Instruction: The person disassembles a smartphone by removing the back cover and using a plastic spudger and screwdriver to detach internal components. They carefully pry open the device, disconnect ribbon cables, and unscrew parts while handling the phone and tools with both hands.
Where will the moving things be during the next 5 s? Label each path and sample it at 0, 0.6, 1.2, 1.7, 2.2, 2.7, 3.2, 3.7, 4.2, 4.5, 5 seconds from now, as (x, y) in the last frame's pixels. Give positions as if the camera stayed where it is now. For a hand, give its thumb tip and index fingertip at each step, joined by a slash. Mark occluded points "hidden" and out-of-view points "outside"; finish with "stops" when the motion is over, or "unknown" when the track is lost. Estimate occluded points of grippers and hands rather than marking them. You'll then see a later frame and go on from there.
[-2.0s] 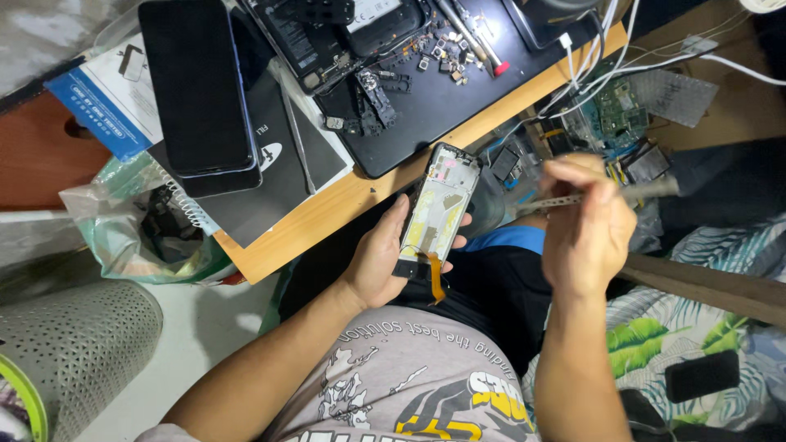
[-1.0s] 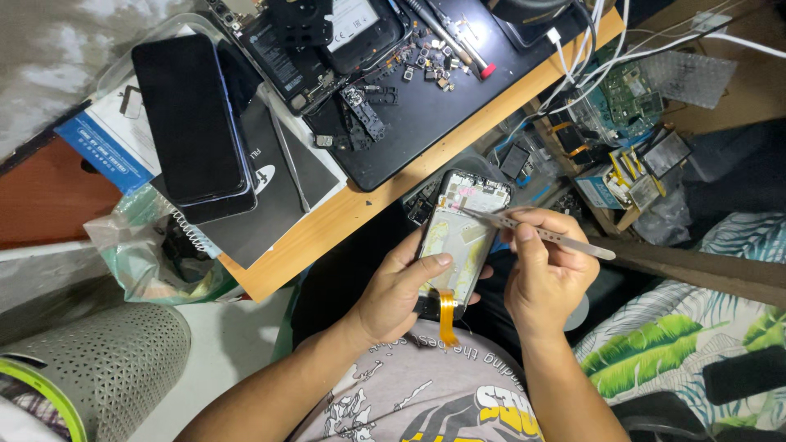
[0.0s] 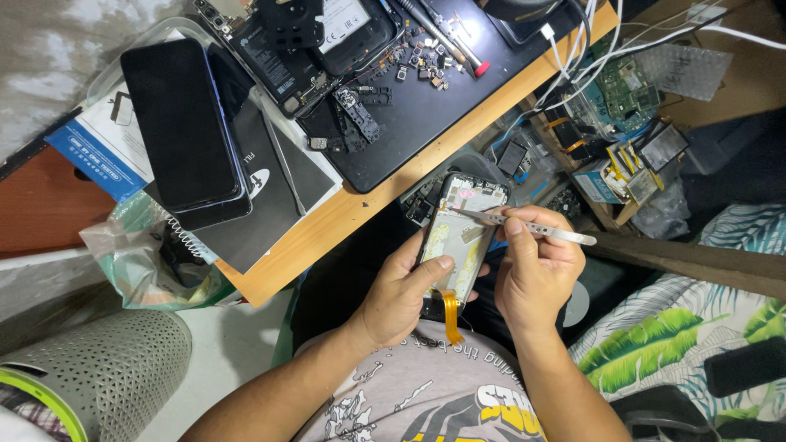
perforated metal tweezers: (523, 226) (522, 223) (523, 225) (522, 224) (522, 222) (523, 223) (531, 220) (534, 227) (536, 230) (542, 226) (544, 207)
right hand: (514, 221)/(518, 214) (514, 219)/(517, 212) (515, 221)/(518, 212) (517, 220)/(522, 212) (515, 219)/(517, 210) (517, 220)/(518, 211) (522, 217)/(523, 209) (523, 221)/(526, 215) (520, 223)/(521, 217) (522, 222)/(519, 219) (530, 210)/(525, 202)

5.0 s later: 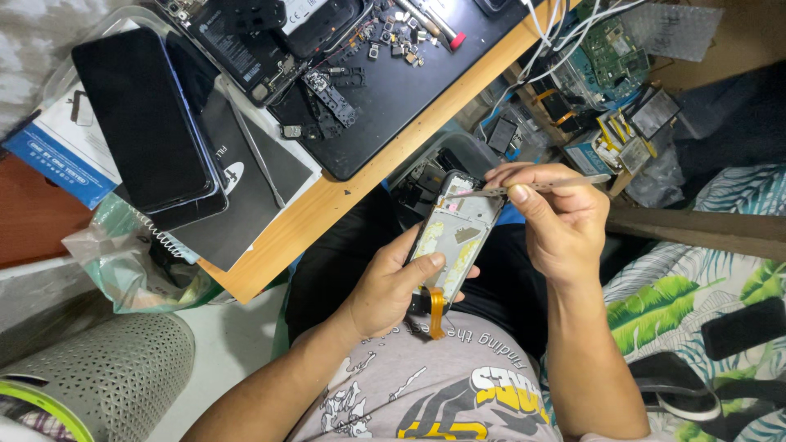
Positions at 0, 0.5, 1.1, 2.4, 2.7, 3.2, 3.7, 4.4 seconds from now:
perforated metal tweezers: (528, 188) (524, 195) (516, 197) (528, 239) (516, 249) (490, 268) (516, 234) (509, 245)
right hand: (514, 193)/(509, 184) (509, 197)/(510, 189) (504, 198)/(502, 192) (509, 231)/(513, 224) (496, 242)/(502, 231) (486, 263)/(480, 251) (504, 228)/(503, 222) (498, 238)/(500, 230)

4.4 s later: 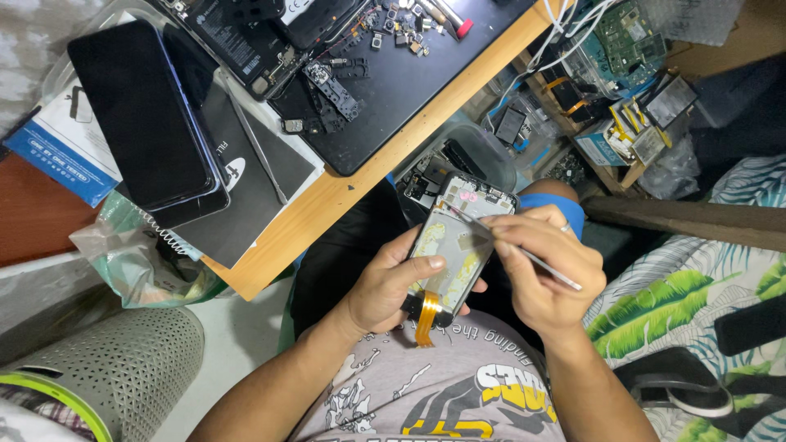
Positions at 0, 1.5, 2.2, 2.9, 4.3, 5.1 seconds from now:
perforated metal tweezers: (513, 247) (515, 237) (522, 226) (519, 222) stops
right hand: (502, 239)/(504, 231) (504, 228)/(503, 222) (513, 221)/(509, 215) (511, 221)/(509, 211) (506, 218)/(504, 208) (519, 212)/(515, 206)

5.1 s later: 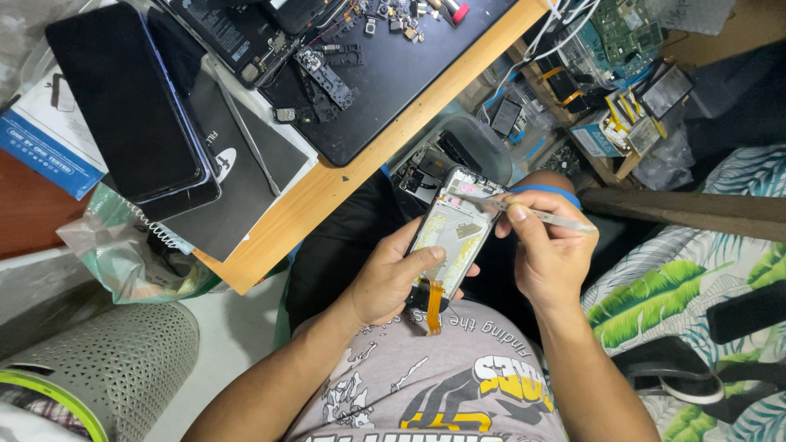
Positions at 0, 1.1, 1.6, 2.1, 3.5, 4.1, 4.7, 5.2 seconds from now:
perforated metal tweezers: (521, 212) (481, 228) (481, 230) (481, 230) (486, 228) (489, 226) (508, 209) (500, 204)
right hand: (519, 208)/(515, 202) (462, 210)/(468, 206) (466, 211)/(472, 209) (465, 213)/(474, 211) (466, 217)/(473, 215) (466, 216)/(471, 215) (470, 215)/(473, 205) (457, 212)/(466, 203)

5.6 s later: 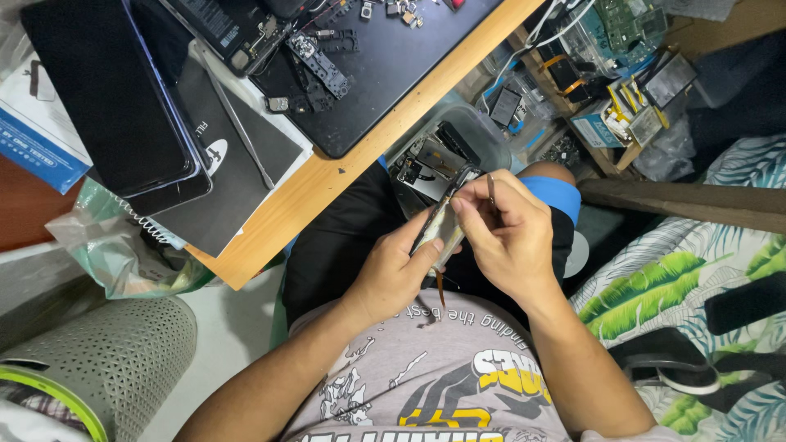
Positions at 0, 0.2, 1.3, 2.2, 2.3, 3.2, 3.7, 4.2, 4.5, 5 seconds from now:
perforated metal tweezers: (493, 200) (495, 208) (502, 196) (531, 198) (544, 208) (557, 203) (550, 199) (536, 205) (533, 204) (529, 206)
left hand: (439, 240)/(452, 205) (436, 242)/(447, 205) (436, 238)/(446, 203) (431, 234)/(440, 194) (432, 234)/(437, 192) (411, 247)/(445, 206) (415, 246)/(448, 210) (444, 252)/(451, 212) stops
right hand: (457, 202)/(461, 200) (459, 203)/(466, 204) (467, 203)/(466, 209) (503, 195)/(491, 200) (545, 190)/(508, 206) (525, 211)/(534, 206) (518, 208)/(527, 203) (505, 214)/(515, 211) (502, 214)/(510, 210) (496, 216)/(504, 209)

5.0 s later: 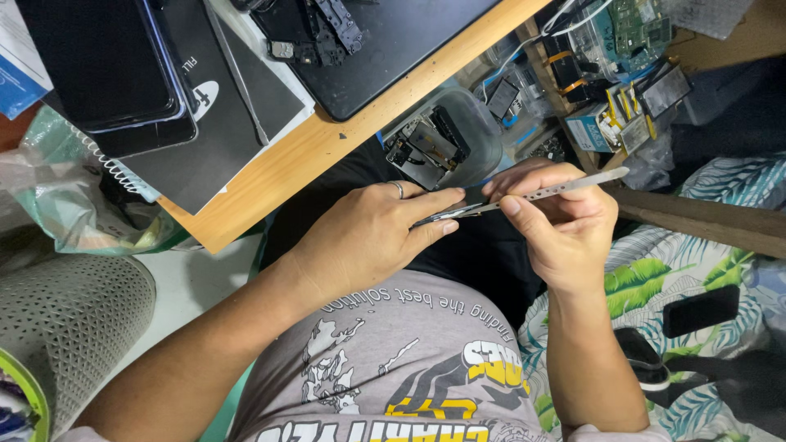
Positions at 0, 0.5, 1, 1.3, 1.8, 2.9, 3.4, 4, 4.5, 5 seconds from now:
opened smartphone frame with orange ribbon cable: (445, 209) (443, 209) (441, 207) (437, 206) (431, 202) (427, 188) (410, 178) (397, 180) (396, 167) (414, 136)
perforated metal tweezers: (540, 194) (616, 188) (497, 242) (481, 265) (467, 250) (480, 264) (552, 162) (541, 89) (532, 25) (496, 217)
left hand: (455, 234)/(460, 196) (448, 218)/(458, 190) (448, 211)/(456, 196) (439, 227)/(445, 195) (423, 228)/(436, 195) (423, 228)/(429, 197) (410, 216)/(418, 192) (398, 215)/(412, 188) (353, 149)/(420, 155) (373, 131)/(431, 117)
right hand: (504, 201)/(514, 195) (625, 179)/(593, 184) (464, 204)/(475, 193) (472, 207)/(473, 200) (462, 209)/(459, 188) (472, 210)/(465, 205) (501, 117)/(513, 116) outside outside/(521, 11) (457, 225)/(451, 208)

